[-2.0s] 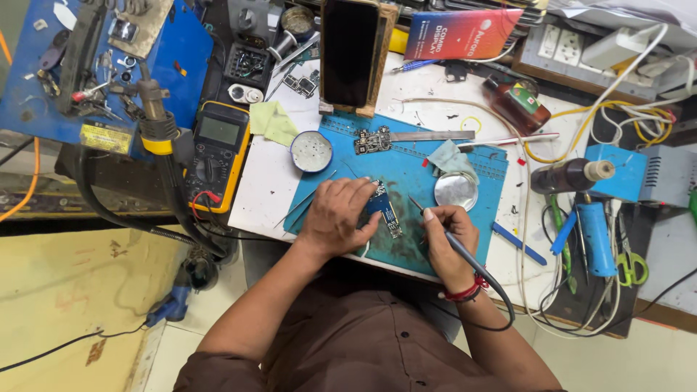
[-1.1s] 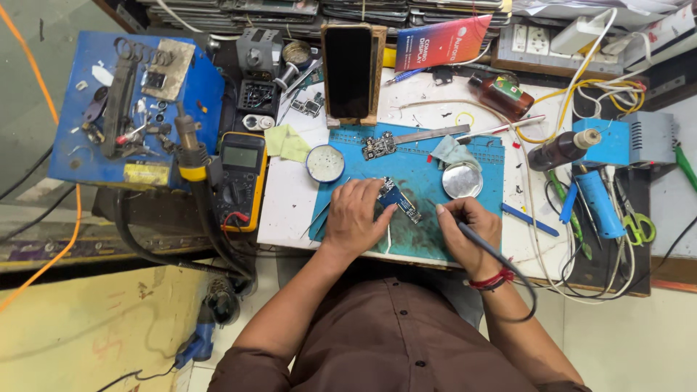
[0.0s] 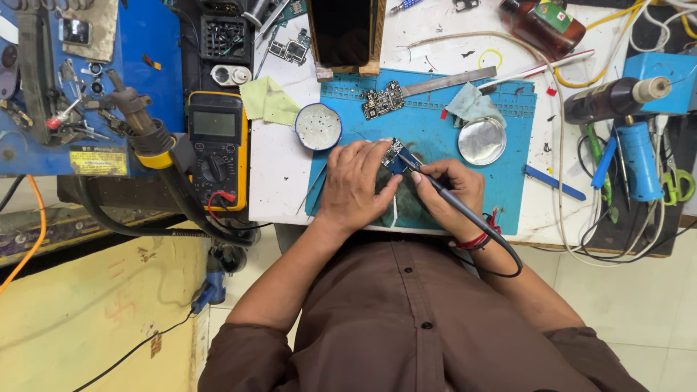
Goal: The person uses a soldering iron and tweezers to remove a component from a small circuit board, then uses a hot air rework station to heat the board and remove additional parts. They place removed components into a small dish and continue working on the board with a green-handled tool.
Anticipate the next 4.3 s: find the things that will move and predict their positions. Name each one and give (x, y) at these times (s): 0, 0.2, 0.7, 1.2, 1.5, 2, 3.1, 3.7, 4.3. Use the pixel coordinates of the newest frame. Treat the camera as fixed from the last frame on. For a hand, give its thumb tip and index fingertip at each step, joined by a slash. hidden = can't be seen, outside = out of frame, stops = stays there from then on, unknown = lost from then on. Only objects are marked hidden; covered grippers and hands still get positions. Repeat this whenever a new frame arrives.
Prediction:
grey soldering iron: (441, 191) (440, 191) (441, 192) (439, 190) (440, 191) (440, 193) (461, 189) stops
blue circuit board: (401, 159) (401, 162) (400, 161) (401, 156) (402, 156) (400, 156) (410, 134) stops
left hand: (397, 180)/(387, 140) (398, 180)/(389, 141) (397, 179)/(388, 140) (396, 177)/(387, 139) (397, 176)/(387, 138) (396, 177)/(386, 139) (369, 122)/(350, 96) (283, 59)/(287, 39) (285, 64)/(277, 45)
right hand: (417, 174)/(425, 169) (418, 175)/(426, 170) (417, 173)/(424, 169) (416, 172)/(423, 168) (416, 171)/(424, 167) (415, 174)/(422, 170) (438, 164)/(438, 151) stops

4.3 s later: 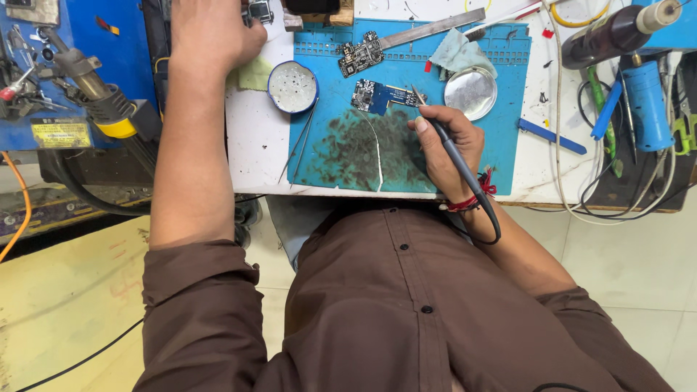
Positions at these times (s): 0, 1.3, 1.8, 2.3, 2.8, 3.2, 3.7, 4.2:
grey soldering iron: (449, 146) (407, 154) (455, 132) (456, 130) (437, 152) (427, 145) stops
green L-shaped circuit board: (258, 11) hidden (360, 111) (377, 136) (386, 127) (388, 129) stops
left hand: (255, 25)/(243, 3) outside/(121, 10) (329, 103)/(333, 85) (375, 159)/(360, 107) (385, 145)/(370, 101) stops
right hand: (421, 124)/(422, 110) (380, 153)/(394, 112) (434, 122)/(454, 86) (446, 119)/(459, 97) (418, 140)/(426, 136) stops

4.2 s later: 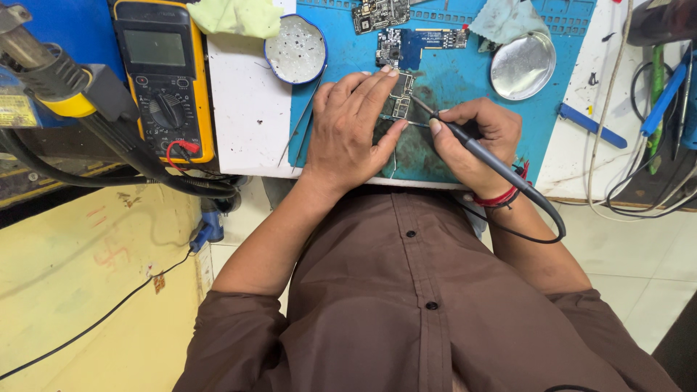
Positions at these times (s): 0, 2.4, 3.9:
grey soldering iron: (470, 145) (92, 82) outside
green L-shaped circuit board: (401, 99) (433, 97) (433, 97)
black and yellow hot air gun: (70, 102) (72, 98) (440, 147)
metal tweezers: (298, 126) (298, 126) (397, 138)
left hand: (402, 124)/(392, 72) (164, 145)/(137, 145) (359, 197)/(339, 154)
right hand: (439, 121)/(447, 116) (263, 50)/(257, 52) (402, 165)/(395, 159)

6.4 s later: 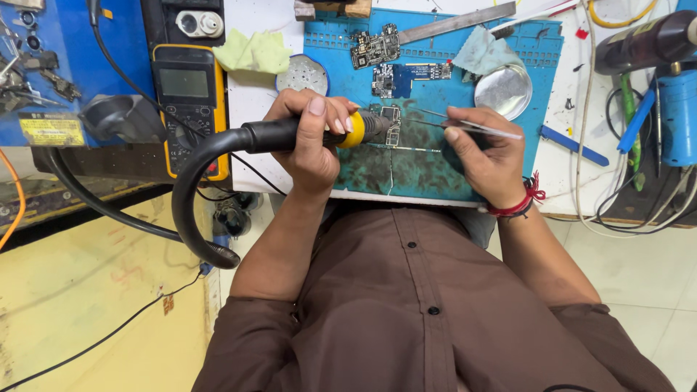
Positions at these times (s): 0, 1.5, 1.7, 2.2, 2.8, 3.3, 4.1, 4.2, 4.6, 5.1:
black and yellow hot air gun: (343, 128) (341, 129) (342, 128) (359, 131) (351, 125) (349, 126) (364, 121) (364, 121) (364, 120) (356, 117)
metal tweezers: (470, 125) (455, 135) stops
left hand: (313, 101)/(319, 117) (315, 99)/(321, 114) (315, 98)/(320, 114) (343, 99)/(345, 118) (333, 92)/(336, 111) (332, 94)/(335, 112) (366, 84)/(363, 106) (366, 83)/(363, 105) (365, 82)/(362, 104) (355, 79)/(352, 101)
right hand: (450, 131)/(452, 113) (431, 139)/(435, 128) stops

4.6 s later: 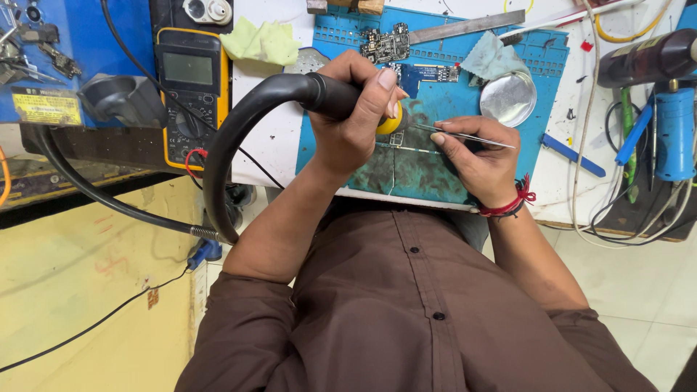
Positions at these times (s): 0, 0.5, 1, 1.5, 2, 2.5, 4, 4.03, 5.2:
black and yellow hot air gun: (380, 113) (372, 109) (361, 122) (358, 140) (390, 124) (385, 124) (373, 122) stops
metal tweezers: (464, 136) (465, 137) (468, 137) (465, 137) (466, 137) (463, 139) (414, 371) (473, 346) (474, 132)
left hand: (385, 74)/(379, 96) (374, 70)/(369, 93) (345, 85)/(346, 105) (334, 115)/(337, 130) (388, 93)/(385, 114) (385, 90)/(380, 114) (347, 91)/(349, 106) (347, 92)/(348, 107) (356, 81)/(355, 102)
right hand: (438, 137)/(444, 128) (439, 138)/(446, 129) (442, 137)/(449, 129) (441, 137)/(446, 129) (441, 135)/(446, 128) (440, 139)/(447, 131) (515, 352)/(509, 339) (530, 347)/(528, 326) (454, 137)/(457, 126)

